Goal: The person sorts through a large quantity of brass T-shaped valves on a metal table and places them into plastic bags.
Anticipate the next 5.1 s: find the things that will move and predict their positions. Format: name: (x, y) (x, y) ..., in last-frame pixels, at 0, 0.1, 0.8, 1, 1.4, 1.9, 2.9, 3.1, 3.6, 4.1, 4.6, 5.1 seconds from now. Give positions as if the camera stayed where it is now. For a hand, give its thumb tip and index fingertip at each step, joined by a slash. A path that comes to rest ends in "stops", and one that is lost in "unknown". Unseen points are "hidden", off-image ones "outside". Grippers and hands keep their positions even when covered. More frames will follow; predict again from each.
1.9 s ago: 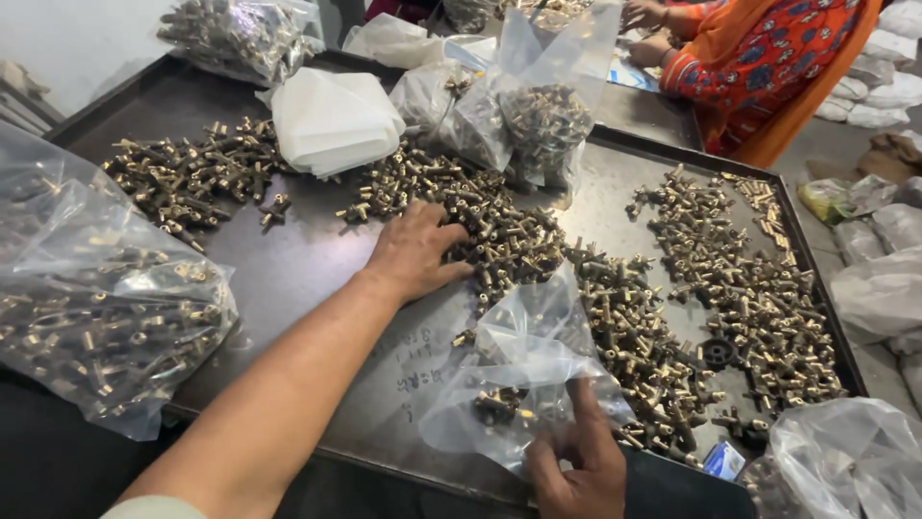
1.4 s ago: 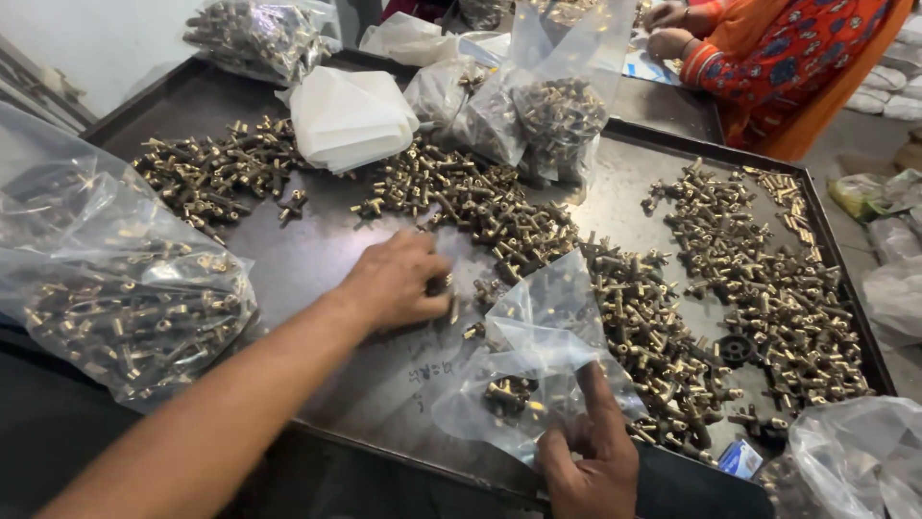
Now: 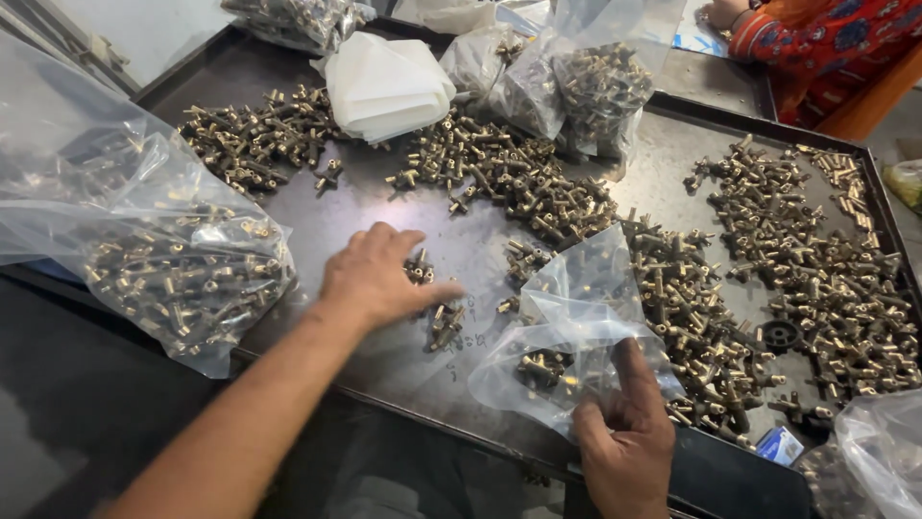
clear plastic bag of brass valves: (573, 337) (573, 336) (568, 339) (560, 338) (557, 376) (600, 339) (583, 341) (587, 344) (579, 340) (610, 367) (629, 289) (551, 334)
handful of brass valves: (428, 288) (429, 284) (408, 297) (394, 288) (599, 296) hidden hidden hidden hidden hidden hidden hidden
handful of brass valves: hidden hidden hidden hidden hidden (521, 270) (521, 270) (440, 312) (461, 324) (638, 302) hidden hidden
handful of brass valves: hidden hidden hidden hidden hidden hidden hidden hidden hidden hidden (459, 133) (445, 161)
left hand: (454, 291)/(421, 233) (456, 294)/(431, 246) (424, 298)/(419, 272) (412, 285)/(409, 267) (624, 309)/(627, 268) (490, 261)/(486, 216) (405, 278)/(421, 248) (435, 292)/(442, 247) (473, 336)/(489, 315) (652, 330)/(668, 265) (558, 246)/(561, 217) (477, 199)/(460, 147)
right hand: (585, 401)/(633, 342) (585, 401)/(630, 342) (580, 409)/(624, 334) (580, 404)/(607, 323) (583, 370)/(612, 267) (643, 384)/(708, 310) (609, 409)/(668, 351) (610, 409)/(667, 354) (609, 400)/(664, 327) (610, 354)/(651, 263) (648, 328)/(704, 254) (579, 400)/(624, 325)

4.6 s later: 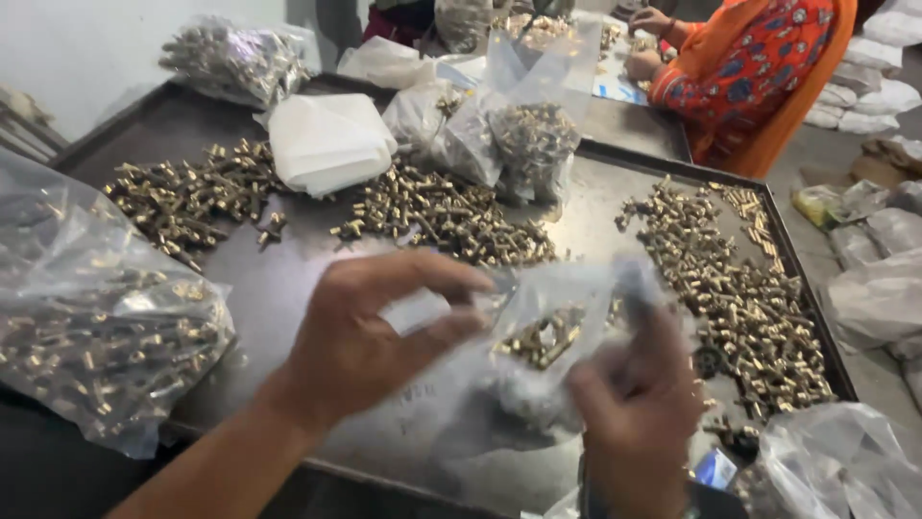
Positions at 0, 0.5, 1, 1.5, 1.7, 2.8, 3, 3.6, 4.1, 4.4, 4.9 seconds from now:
clear plastic bag of brass valves: (555, 343) (495, 385) (497, 374) (497, 375) (499, 374) (495, 373) (501, 370) (458, 366) (497, 376) (545, 340) (497, 380)
handful of brass valves: (372, 216) (382, 219) (354, 351) (350, 356) (359, 352) (326, 325) (324, 311) (288, 313) (451, 354) hidden hidden
left hand: (473, 317)/(475, 289) (417, 254)/(398, 204) (324, 331)/(319, 298) (315, 380)/(327, 317) (348, 385)/(375, 299) (343, 376)/(339, 352) (338, 310)/(326, 260) (331, 323)/(321, 315) (495, 353)/(500, 304) (431, 293)/(434, 278) (444, 285)/(446, 238)
right hand: (573, 380)/(617, 306) (526, 451)/(562, 370) (522, 457)/(561, 376) (516, 454)/(560, 374) (519, 456)/(562, 376) (520, 457)/(556, 380) (519, 455)/(555, 378) (494, 408)/(511, 317) (516, 384)/(529, 293) (577, 352)/(618, 260) (540, 460)/(572, 396)

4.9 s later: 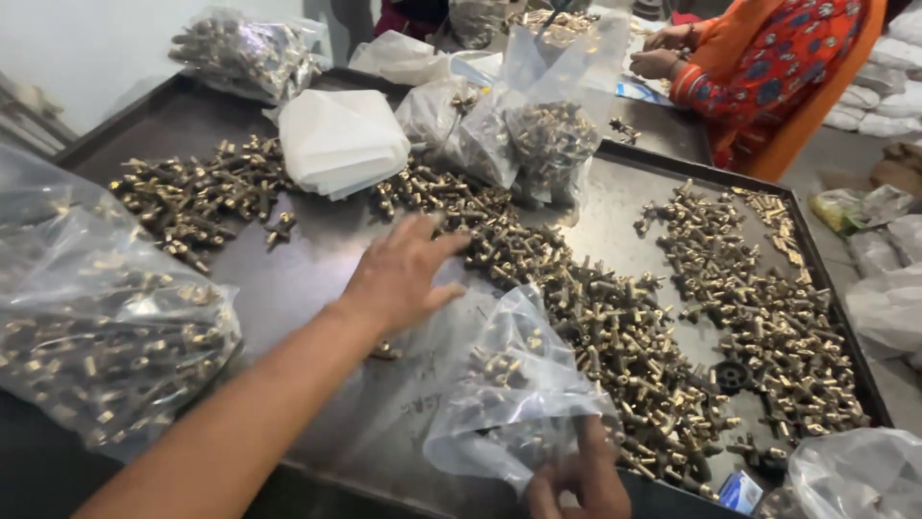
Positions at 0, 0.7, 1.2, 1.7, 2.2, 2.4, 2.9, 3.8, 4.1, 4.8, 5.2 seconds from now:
clear plastic bag of brass valves: (513, 392) (515, 387) (518, 388) (519, 386) (515, 383) (517, 384) (510, 386) (467, 402) stops
handful of brass valves: hidden (361, 330) (360, 353) (347, 366) (347, 366) (347, 366) (340, 363) (320, 390) (342, 392) (367, 387) (306, 374)
left hand: (458, 290)/(461, 240) (336, 340)/(350, 309) (348, 319)/(373, 317) (361, 272)/(366, 247) (459, 318)/(465, 301) (445, 300)/(449, 265) (380, 374)/(361, 296) (350, 390)/(326, 348) (383, 404)/(351, 349) (377, 389)/(385, 360) (333, 349)/(336, 334)
right hand: (557, 479)/(593, 413) (544, 467)/(589, 394) (549, 461)/(593, 396) (546, 459)/(591, 392) (545, 456)/(591, 392) (544, 456)/(588, 390) (538, 461)/(583, 396) (512, 441)/(527, 347) (516, 447)/(530, 358) (515, 447)/(529, 350) (511, 443)/(522, 351)

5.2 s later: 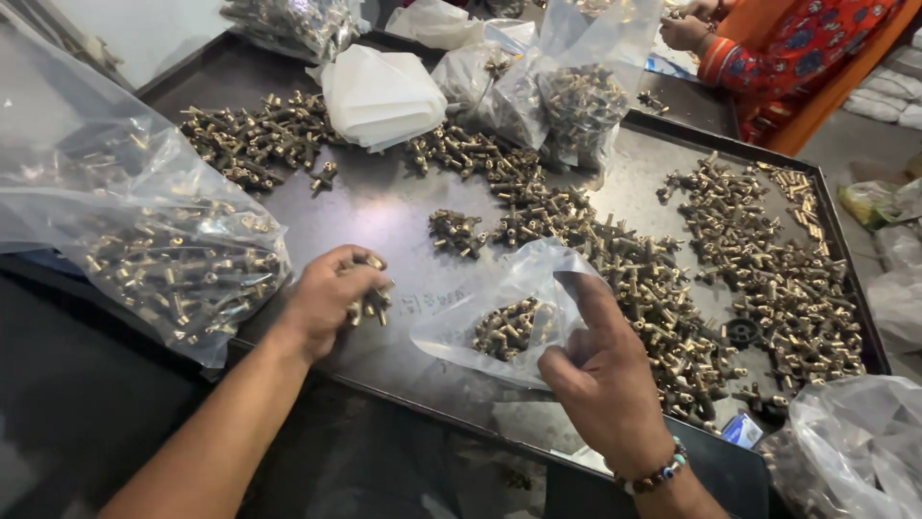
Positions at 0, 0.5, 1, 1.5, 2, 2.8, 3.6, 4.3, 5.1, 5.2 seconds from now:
clear plastic bag of brass valves: (507, 317) (531, 331) (542, 316) (517, 348) (518, 345) (518, 347) (502, 355) (538, 345) (509, 323) (503, 323)
handful of brass valves: (366, 288) (539, 290) hidden hidden hidden hidden hidden hidden hidden hidden
handful of brass valves: (455, 232) (455, 232) (455, 232) (461, 245) (402, 274) (404, 272) (387, 284) (532, 308) hidden hidden
left hand: (383, 278)/(384, 267) (557, 301)/(557, 266) (458, 262)/(456, 254) (459, 264)/(471, 219) (387, 241)/(397, 221) (427, 254)/(437, 230) (407, 280)/(392, 277) (557, 289)/(550, 288) (368, 164)/(333, 112) (358, 160)/(318, 112)
right hand: (548, 355)/(561, 278) (548, 352)/(569, 256) (589, 345)/(633, 265) (545, 405)/(577, 348) (545, 404)/(575, 346) (541, 404)/(572, 343) (541, 408)/(563, 319) (544, 353)/(562, 269) (534, 364)/(568, 302) (534, 360)/(568, 299)

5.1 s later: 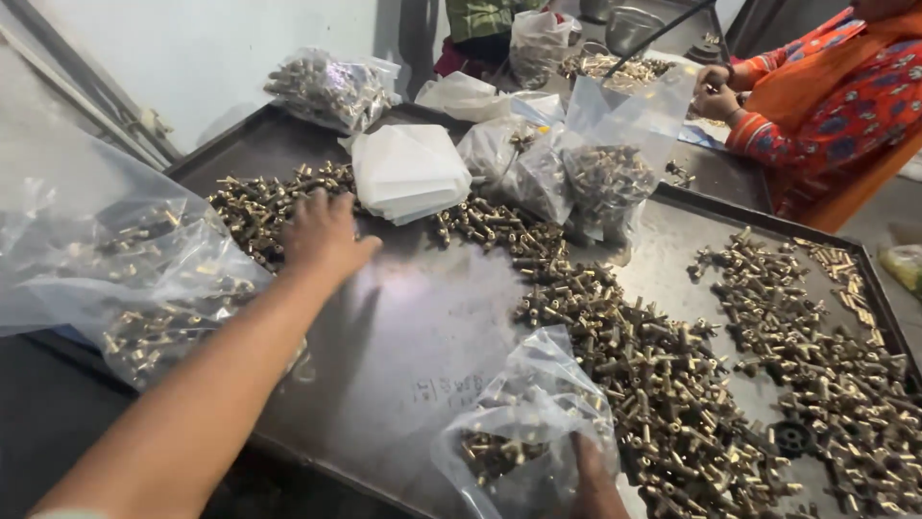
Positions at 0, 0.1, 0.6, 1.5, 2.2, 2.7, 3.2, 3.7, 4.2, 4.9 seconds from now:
clear plastic bag of brass valves: (527, 427) (520, 425) (511, 441) (533, 444) (528, 448) (527, 448) (530, 444) (503, 455) (521, 456) hidden
handful of brass valves: hidden (313, 231) (376, 316) (376, 334) (388, 365) (394, 359) (422, 381) (400, 355) (538, 434) hidden
left hand: (383, 247)/(350, 197) (373, 241)/(336, 194) (379, 335)/(397, 288) (367, 350)/(361, 328) (386, 379)/(396, 358) (410, 376)/(418, 335) (441, 405)/(442, 356) (417, 367)/(414, 351) (564, 452)/(561, 411) (393, 280)/(372, 223)
right hand: (555, 475)/(591, 407) (555, 470)/(591, 402) (552, 499)/(584, 430) (570, 505)/(614, 432) (567, 511)/(609, 439) (573, 511)/(614, 441) (573, 507)/(612, 435) (550, 514)/(579, 435) (533, 475)/(546, 371) unknown

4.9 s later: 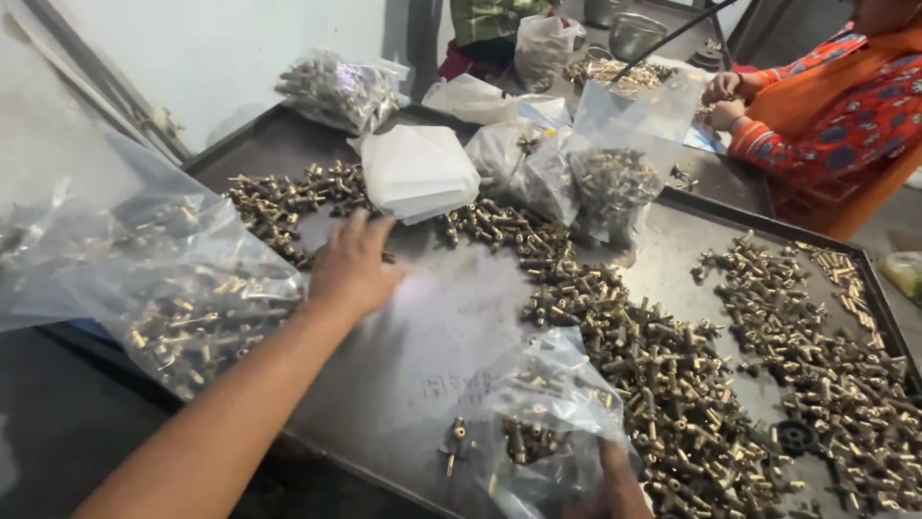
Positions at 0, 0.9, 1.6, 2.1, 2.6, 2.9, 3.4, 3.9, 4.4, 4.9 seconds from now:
clear plastic bag of brass valves: hidden hidden (550, 431) (551, 419) (552, 425) (546, 427) (542, 427) (536, 424) (544, 420) (561, 401)
handful of brass valves: hidden (403, 340) (427, 362) (429, 350) (429, 350) (429, 350) (436, 369) (406, 349) (531, 412) hidden
left hand: (406, 272)/(386, 217) (386, 289)/(393, 274) (427, 355)/(425, 316) (415, 291)/(416, 278) (479, 462)/(466, 441) (452, 462)/(450, 432) (452, 421)/(458, 339) (434, 372)/(423, 353) (554, 428)/(548, 366) (491, 352)/(463, 371)

